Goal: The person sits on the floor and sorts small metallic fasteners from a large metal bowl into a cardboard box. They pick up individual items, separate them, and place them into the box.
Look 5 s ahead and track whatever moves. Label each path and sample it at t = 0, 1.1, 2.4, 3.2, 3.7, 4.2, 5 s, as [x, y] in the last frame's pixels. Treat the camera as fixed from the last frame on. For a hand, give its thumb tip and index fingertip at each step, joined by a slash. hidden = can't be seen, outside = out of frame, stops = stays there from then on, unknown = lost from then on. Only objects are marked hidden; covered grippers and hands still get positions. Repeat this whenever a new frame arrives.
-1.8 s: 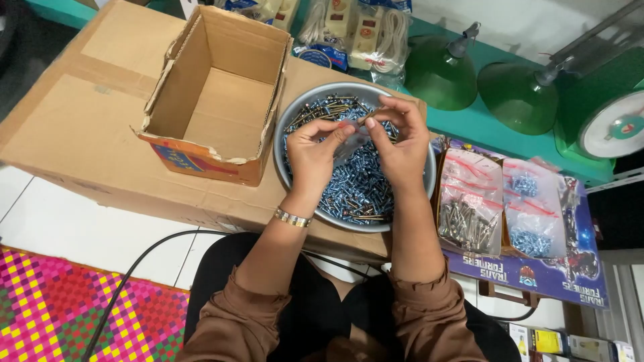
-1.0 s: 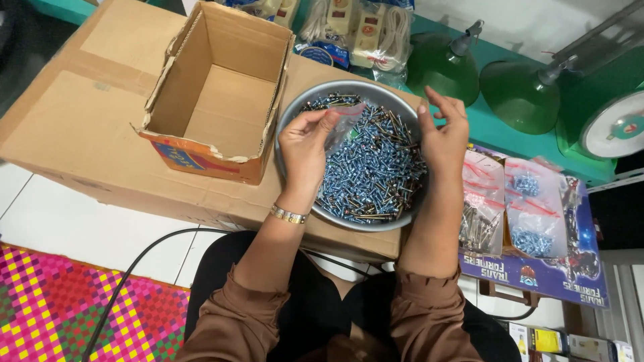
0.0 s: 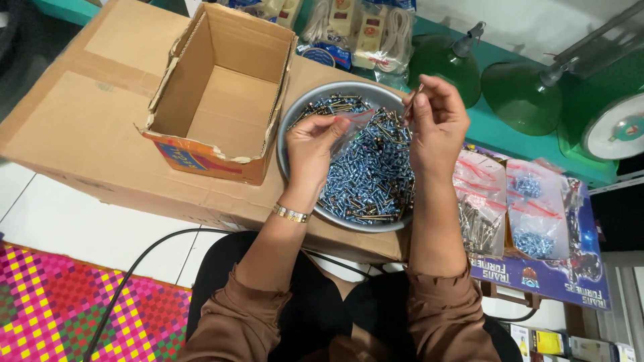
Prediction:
clear zip bag of long screws: [349, 132] [344, 138] [351, 143] [446, 146] [500, 156] [496, 160] [498, 168]
left hand: [351, 118]/[342, 115] [350, 118]/[345, 115] [354, 118]/[354, 118] [458, 152]/[441, 135] [497, 171]/[492, 153] [492, 172]/[497, 163] [505, 181]/[499, 173]
right hand: [419, 94]/[425, 77] [354, 112]/[368, 104] [358, 128]/[361, 127] [451, 161]/[462, 150] [502, 169]/[512, 165] [496, 169]/[509, 163] [506, 180]/[520, 169]

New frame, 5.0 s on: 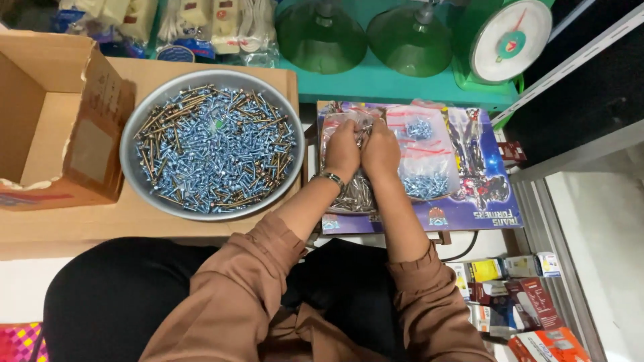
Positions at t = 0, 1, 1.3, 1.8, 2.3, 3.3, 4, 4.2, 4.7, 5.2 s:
clear zip bag of long screws: [362, 127] [357, 128] [340, 137] stops
small open cardboard box: [48, 121] [48, 121] [48, 121] [30, 125] [46, 129] [51, 127] [44, 128] stops
metal bowl of screws: [212, 145] [212, 145] [212, 145] [212, 145] [223, 150] [229, 152] [216, 151] stops
left hand: [365, 138]/[358, 132] [347, 125]/[346, 108] [235, 137]/[232, 118] [61, 118]/[52, 94] [89, 130]/[82, 106] [97, 128]/[97, 106] [215, 162]/[216, 142] [213, 157]/[211, 136] [207, 151]/[208, 153] [200, 141]/[201, 143]
right hand: [364, 137]/[373, 123] [348, 125]/[346, 112] [241, 146]/[231, 123] [204, 164]/[206, 138] [280, 156]/[292, 143] [292, 146]/[295, 135] [228, 152]/[223, 140] [227, 153]/[224, 141] [222, 149]/[224, 142] [221, 145]/[222, 145]

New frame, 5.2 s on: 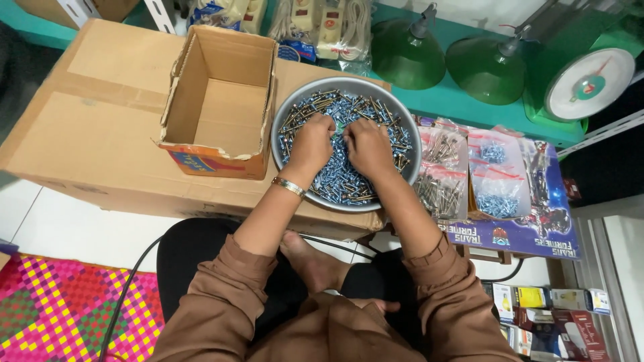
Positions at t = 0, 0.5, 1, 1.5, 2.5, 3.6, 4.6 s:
small blue screw: hidden hidden [250, 97] [241, 120] stops
small blue screw: hidden hidden [223, 92] [223, 115] [225, 116] [247, 122] [247, 122]
left hand: [331, 131]/[332, 133] [343, 130]/[343, 126] [225, 94]/[225, 90] [219, 118]/[222, 117] [220, 117]/[223, 117] [337, 119]/[335, 124] [342, 117]/[348, 112]
right hand: [348, 137]/[347, 137] [361, 121]/[359, 119] [250, 92]/[240, 84] [242, 112]/[235, 113] [357, 121]/[356, 115] [358, 120]/[358, 121] [362, 111]/[353, 107]

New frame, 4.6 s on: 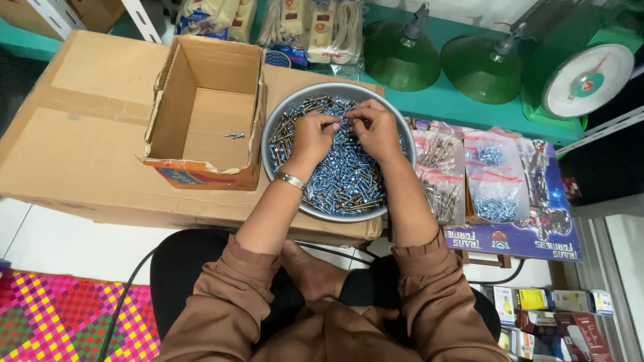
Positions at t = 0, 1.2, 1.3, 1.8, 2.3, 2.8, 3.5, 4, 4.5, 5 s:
right hand: [355, 120]/[346, 117] [365, 117]/[352, 115] [360, 121]/[349, 115] [345, 126]/[346, 113] [349, 121]/[347, 117] [349, 121]/[347, 107] [349, 122]/[347, 111] [345, 128]/[344, 110] stops

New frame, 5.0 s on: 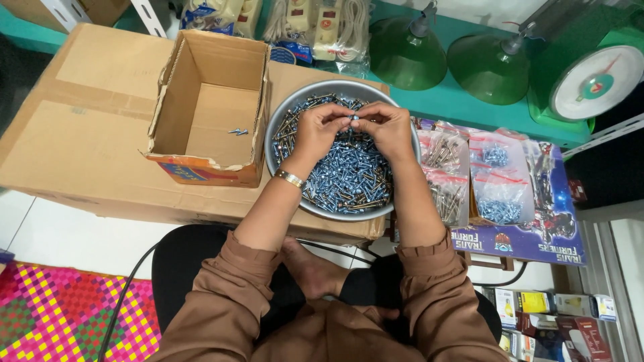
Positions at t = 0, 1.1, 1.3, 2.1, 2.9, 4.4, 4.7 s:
small blue screw: [356, 118] [244, 117] [244, 126] [242, 154] stops
small blue screw: [351, 119] [231, 124] [229, 129] [222, 142] stops
left hand: [348, 119]/[353, 112] [225, 130]/[228, 124] [219, 127]/[221, 116] [338, 124]/[342, 122] [339, 129]/[342, 130] [340, 104]/[339, 100] [341, 106]/[339, 100]
right hand: [351, 125]/[358, 113] [241, 121]/[235, 117] [236, 119]/[230, 118] [351, 122]/[354, 119] [353, 132]/[356, 129] [346, 109]/[349, 91] [347, 107]/[348, 89]

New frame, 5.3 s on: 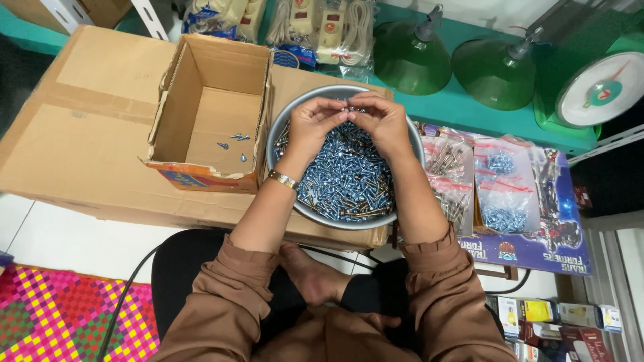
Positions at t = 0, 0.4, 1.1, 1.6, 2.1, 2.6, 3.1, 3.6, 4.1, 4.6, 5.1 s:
small blue screw: [351, 109] [351, 109] [351, 114] [355, 106] [355, 108] [348, 107] [308, 96] [241, 98] [251, 117] stops
small blue screw: hidden [343, 108] [345, 114] [338, 104] [340, 105] [343, 106] [299, 96] [222, 97] [243, 118] stops
left hand: [350, 114]/[342, 102] [352, 118]/[342, 104] [352, 119]/[345, 108] [338, 107]/[339, 96] [339, 109]/[340, 96] [345, 113]/[339, 99] [293, 110]/[291, 91] [209, 107]/[217, 102] [204, 91]/[202, 88] [337, 108]/[338, 103] [335, 126]/[339, 125]
right hand: [348, 115]/[352, 100] [349, 116]/[353, 102] [347, 118]/[353, 107] [351, 113]/[353, 98] [351, 114]/[352, 99] [341, 116]/[347, 103] [294, 111]/[298, 89] [238, 107]/[233, 100] [241, 86]/[235, 82] [348, 111]/[346, 105] [348, 149]/[348, 141]

